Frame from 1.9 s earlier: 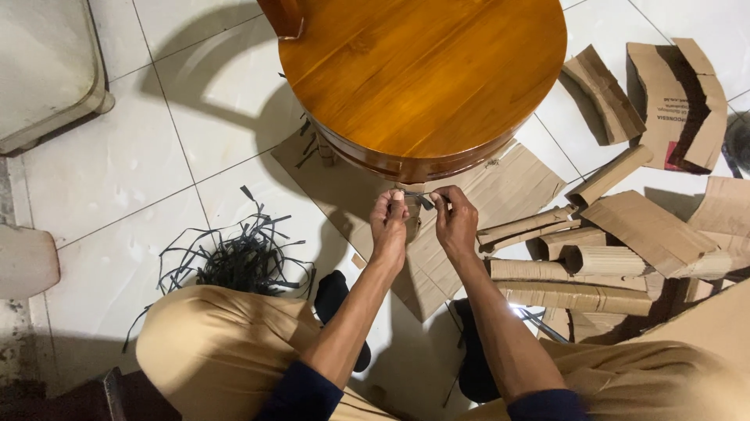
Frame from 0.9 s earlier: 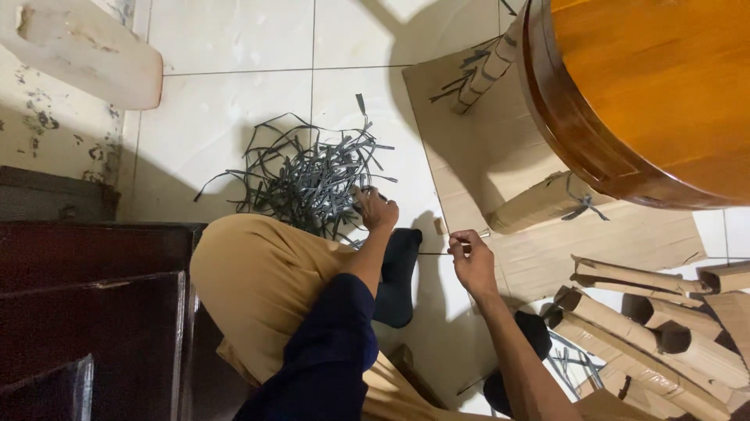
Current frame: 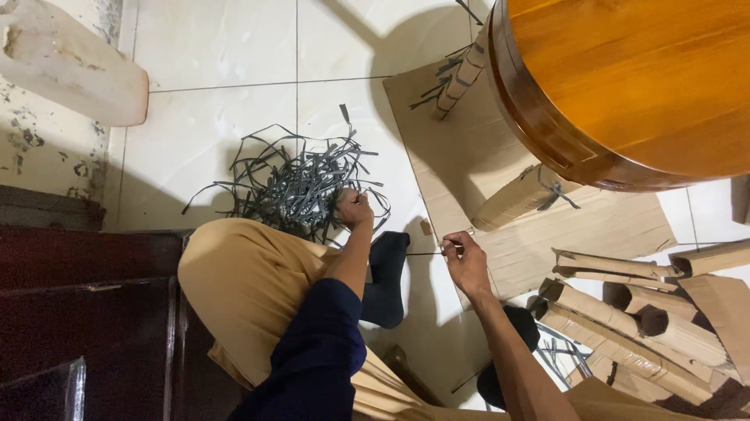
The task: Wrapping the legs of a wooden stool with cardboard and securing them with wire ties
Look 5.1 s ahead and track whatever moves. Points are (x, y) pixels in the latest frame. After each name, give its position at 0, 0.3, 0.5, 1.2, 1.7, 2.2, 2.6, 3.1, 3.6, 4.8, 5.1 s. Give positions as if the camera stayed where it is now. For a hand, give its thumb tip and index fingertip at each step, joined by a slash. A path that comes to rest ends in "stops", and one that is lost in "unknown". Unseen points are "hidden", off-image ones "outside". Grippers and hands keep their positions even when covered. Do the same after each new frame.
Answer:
black plastic tie strip: (355, 196) (356, 192) (375, 179) (481, 224) (599, 256) (549, 204) (533, 211) (515, 211) (511, 218) (497, 194) (499, 191)
left hand: (365, 190)/(353, 195) (358, 183)/(358, 185) (381, 168)/(384, 164) (474, 185)/(477, 187) (503, 213)/(483, 180) (519, 215)/(495, 198) (513, 216)/(496, 194) (493, 205)/(502, 192) (505, 222)/(497, 199) (490, 185)/(485, 182) (492, 184)/(488, 185)
right hand: (448, 244)/(445, 240) (449, 246)/(446, 242) (456, 241)/(452, 235) (496, 238)/(485, 244) (598, 264)/(591, 260) (549, 216)/(547, 211) (524, 215)/(528, 198) (515, 213)/(531, 200) (515, 211)/(542, 197) (513, 202)/(529, 206) (516, 207)/(534, 207)

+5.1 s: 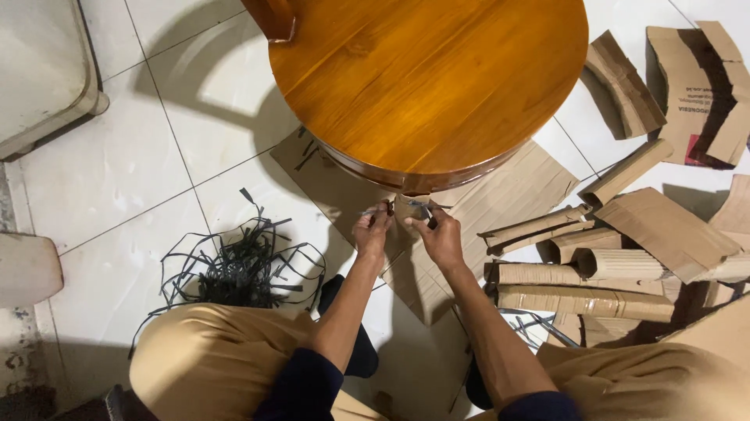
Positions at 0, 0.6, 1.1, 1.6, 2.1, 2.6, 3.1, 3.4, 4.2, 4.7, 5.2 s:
black plastic tie strip: (390, 210) (393, 209) (405, 247) (405, 244) (409, 245) (414, 244) (416, 234) (415, 235) (418, 230) (418, 227) (414, 225)
left hand: (384, 206)/(383, 208) (378, 215)/(378, 211) (396, 232)/(398, 228) (394, 240)/(398, 238) (410, 255)/(414, 256) (405, 251)/(409, 252) (415, 219)/(416, 224) (417, 225)/(414, 227) (418, 236)/(417, 230) (414, 224)/(410, 227) (412, 237)/(412, 223)
right hand: (405, 221)/(423, 211) (434, 222)/(428, 219) (422, 243)/(416, 242) (412, 239)/(411, 238) (411, 233)/(409, 233) (414, 234)/(412, 236) (416, 235)/(413, 241) (417, 244)/(416, 239) (424, 232)/(419, 228) (421, 226)/(420, 225) (420, 233)/(416, 228)

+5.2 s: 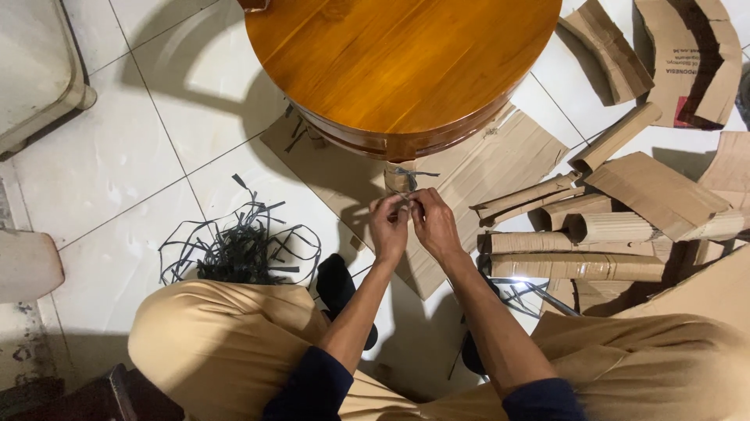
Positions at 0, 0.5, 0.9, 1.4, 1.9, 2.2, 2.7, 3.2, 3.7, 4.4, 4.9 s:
left hand: (406, 211)/(406, 197) (409, 208)/(408, 202) (402, 202)/(400, 200) (394, 199)/(394, 199) (401, 204)/(398, 198) (405, 200)/(399, 199) (403, 194)/(400, 193) (403, 194)/(402, 195) (409, 194)/(407, 194) stops
right hand: (413, 205)/(409, 200) (413, 202)/(409, 197) (421, 198)/(418, 200) (431, 177)/(429, 182) (423, 178)/(420, 182) (423, 179)/(420, 181) (427, 188)/(424, 191) (415, 204)/(411, 204) (418, 200)/(424, 179) (420, 197)/(419, 196) (419, 191)/(416, 190)

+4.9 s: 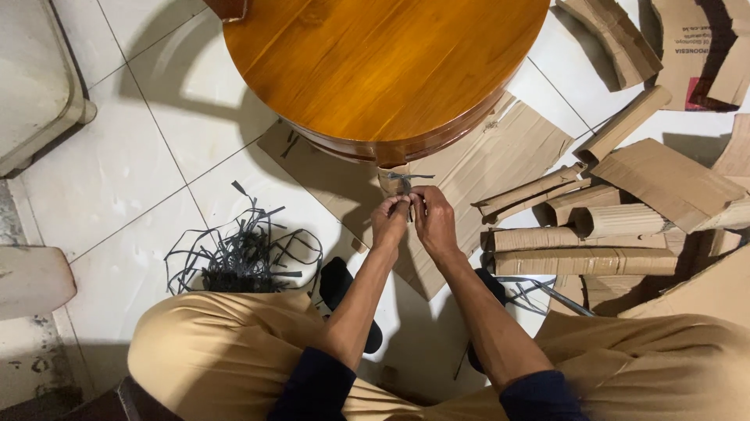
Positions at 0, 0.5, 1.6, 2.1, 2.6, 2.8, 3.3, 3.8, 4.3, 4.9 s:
black plastic tie strip: hidden hidden hidden hidden hidden hidden hidden (300, 243) (286, 252) (387, 225)
left hand: (408, 198)/(408, 200) (405, 197)/(403, 201) (408, 201)/(403, 196) (405, 201)/(404, 198) (398, 201)/(395, 201) (397, 200)/(395, 200) (350, 253)/(340, 246) (326, 253)/(317, 247) (281, 248)/(281, 244) (397, 242)/(399, 243)
right hand: (413, 194)/(411, 194) (411, 203)/(404, 200) (412, 198)/(409, 198) (413, 191)/(411, 195) (420, 184)/(415, 191) (424, 182)/(419, 188) (403, 228)/(403, 234) (376, 244)/(375, 246) (384, 244)/(382, 244) (398, 232)/(391, 232)

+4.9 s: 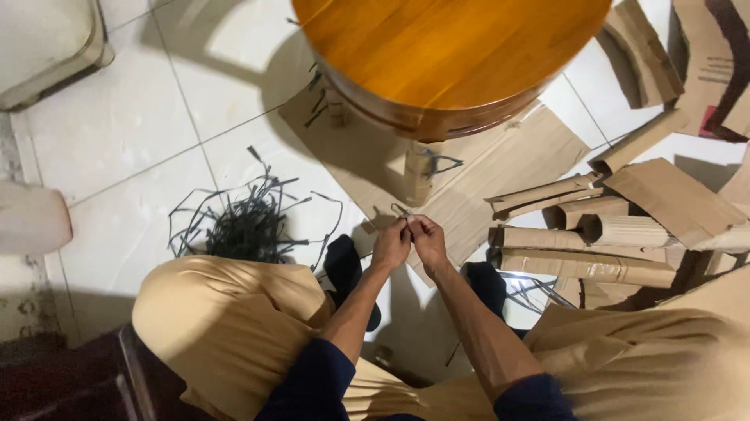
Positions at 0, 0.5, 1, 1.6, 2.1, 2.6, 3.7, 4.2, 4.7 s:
black plastic tie strip: (401, 212) (430, 191) (403, 195) (410, 215) (417, 207) (416, 211) (426, 208) (426, 203) (429, 191)
left hand: (409, 229)/(410, 231) (383, 183)/(382, 172) (390, 185)/(390, 193) (402, 205)/(403, 207) (409, 203)/(407, 205) (415, 200)/(411, 203) (414, 196)/(410, 197) (420, 187)/(418, 196) (424, 194)/(416, 193)
right hand: (411, 219)/(405, 219) (441, 167)/(435, 164) (436, 184)/(432, 188) (422, 216)/(419, 216) (415, 224)/(411, 226) (414, 215)/(411, 222) (433, 208)/(429, 213) (438, 201)/(430, 205) (438, 188)/(433, 195)

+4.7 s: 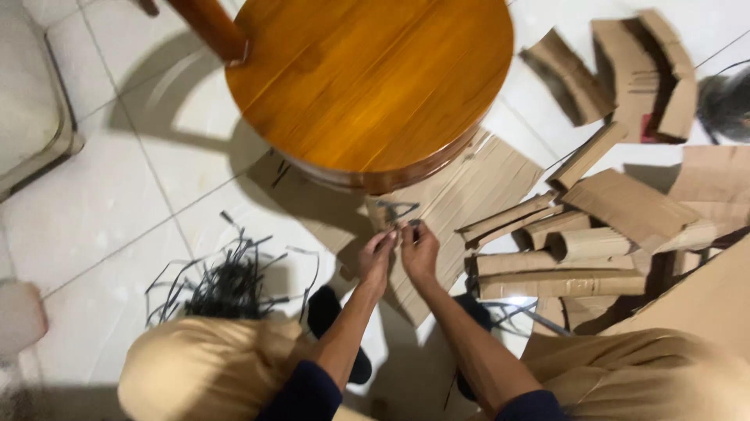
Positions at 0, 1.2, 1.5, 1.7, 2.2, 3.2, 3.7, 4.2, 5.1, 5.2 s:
right hand: (407, 225)/(403, 232) (392, 234)/(393, 242) (404, 231)/(398, 239) (417, 225)/(408, 228) (413, 200)/(407, 206) (407, 202)/(403, 210) (403, 225)/(403, 227) (403, 226)/(402, 230) (406, 233)/(402, 222) (402, 233)/(399, 229)

